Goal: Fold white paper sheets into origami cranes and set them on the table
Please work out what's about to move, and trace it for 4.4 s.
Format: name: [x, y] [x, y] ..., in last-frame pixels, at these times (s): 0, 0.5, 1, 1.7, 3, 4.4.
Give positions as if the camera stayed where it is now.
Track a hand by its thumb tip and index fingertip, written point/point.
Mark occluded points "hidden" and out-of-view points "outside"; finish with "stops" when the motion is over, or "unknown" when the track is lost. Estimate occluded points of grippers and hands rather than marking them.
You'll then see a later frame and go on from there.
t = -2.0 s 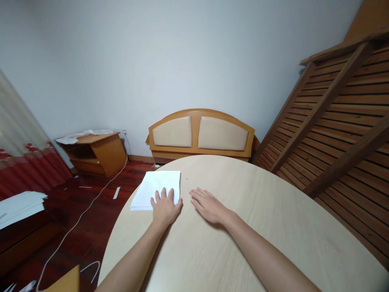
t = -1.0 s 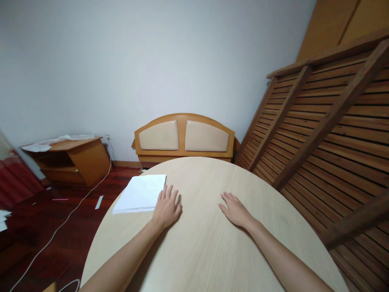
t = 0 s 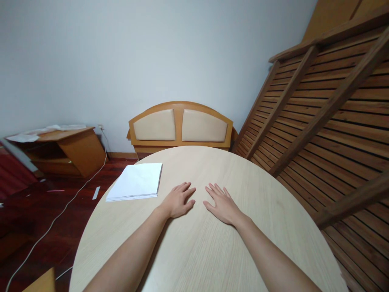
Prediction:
white paper sheet: [136, 180] [136, 180] [136, 180] [136, 180] [136, 179] [205, 203]

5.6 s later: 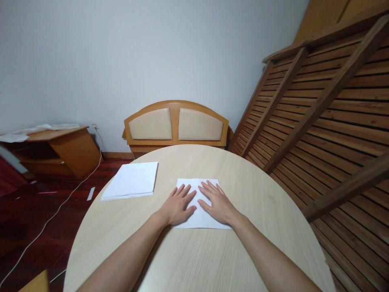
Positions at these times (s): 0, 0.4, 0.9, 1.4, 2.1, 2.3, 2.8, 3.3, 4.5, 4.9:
white paper sheet: [199, 202] [200, 202] [200, 201] [196, 195] [197, 195] [198, 195] [198, 190] [202, 190] [200, 196] [200, 197]
right hand: [199, 201]/[198, 187] [201, 204]/[202, 187] [204, 202]/[205, 187] [204, 228]/[198, 197] [205, 223]/[200, 199] [209, 216]/[201, 200] [221, 204]/[213, 197] [220, 188]/[219, 187] [199, 206]/[198, 191] [204, 201]/[203, 186]

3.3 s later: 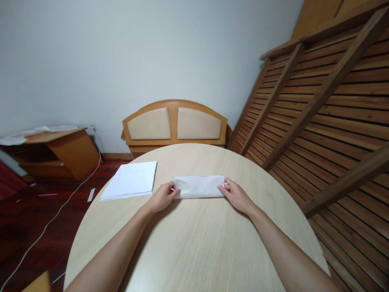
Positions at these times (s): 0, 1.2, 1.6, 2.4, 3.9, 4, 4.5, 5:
white paper sheet: [199, 187] [197, 194] [198, 195] [198, 195] [196, 194] [196, 194] [193, 190] [197, 192]
left hand: [181, 189]/[181, 190] [194, 204]/[195, 190] [194, 204]/[195, 190] [194, 209]/[194, 190] [196, 206]/[196, 203] [196, 205]/[196, 204] [186, 200]/[191, 200] [187, 200]/[192, 199]
right hand: [218, 186]/[217, 185] [197, 204]/[196, 190] [202, 199]/[201, 184] [206, 199]/[208, 186] [206, 206]/[205, 188] [205, 206]/[205, 189] [211, 201]/[204, 201] [210, 205]/[205, 202]

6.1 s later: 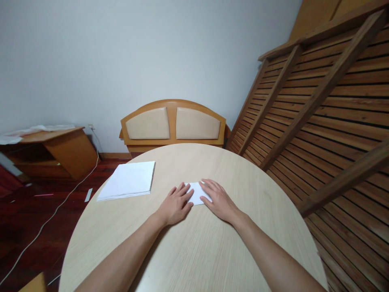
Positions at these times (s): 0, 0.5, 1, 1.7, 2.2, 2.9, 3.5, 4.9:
left hand: [192, 204]/[195, 190] [190, 201]/[191, 189] [189, 201]/[188, 187] [190, 201]/[189, 187] [190, 202]/[188, 188] [192, 205]/[190, 190] [189, 202]/[189, 185] [185, 199]/[193, 190]
right hand: [201, 197]/[197, 183] [200, 201]/[197, 189] [201, 202]/[195, 191] [200, 200]/[195, 194] [200, 199]/[197, 189] [201, 200]/[198, 189] [204, 197]/[202, 186] [206, 191]/[200, 191]

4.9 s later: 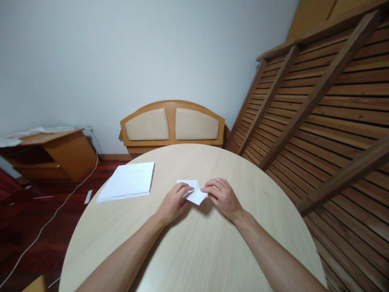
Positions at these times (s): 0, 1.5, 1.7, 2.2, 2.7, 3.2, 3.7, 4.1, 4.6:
white paper sheet: [194, 192] [192, 192] [191, 191] [190, 190] [190, 191] [190, 192] [189, 189] [190, 189] [189, 186]
left hand: [185, 199]/[194, 190] [188, 199]/[191, 190] [188, 198]/[190, 189] [188, 198]/[192, 188] [189, 201]/[194, 191] [190, 205]/[194, 195] [193, 199]/[196, 200] [190, 197]/[193, 199] [179, 195]/[190, 189]
right hand: [207, 191]/[201, 191] [207, 193]/[203, 187] [201, 200]/[195, 190] [196, 209]/[197, 191] [198, 207]/[195, 190] [203, 200]/[195, 197] [200, 201]/[195, 198] [201, 197]/[199, 197] [209, 191]/[203, 187]

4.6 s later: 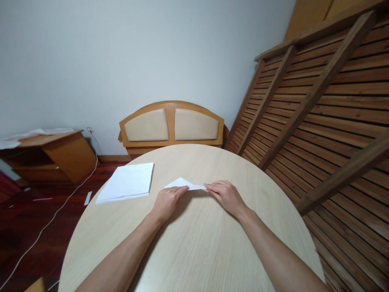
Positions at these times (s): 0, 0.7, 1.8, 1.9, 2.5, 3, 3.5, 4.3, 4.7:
white paper sheet: [187, 186] [190, 186] [197, 187] [199, 187] [200, 190] [197, 194] stops
left hand: [178, 194]/[189, 189] [183, 192]/[190, 188] [192, 195]/[192, 189] [192, 195]/[192, 189] [188, 192]/[190, 187] [191, 196]/[194, 195] [189, 199]/[186, 187] [190, 201]/[190, 190] [191, 205]/[191, 191]
right hand: [207, 190]/[201, 187] [205, 192]/[198, 190] [207, 188]/[204, 189] [208, 187]/[205, 189] [210, 185]/[210, 178] [197, 211]/[192, 192] [197, 214]/[190, 200] [197, 213]/[191, 199] [204, 197]/[202, 187]

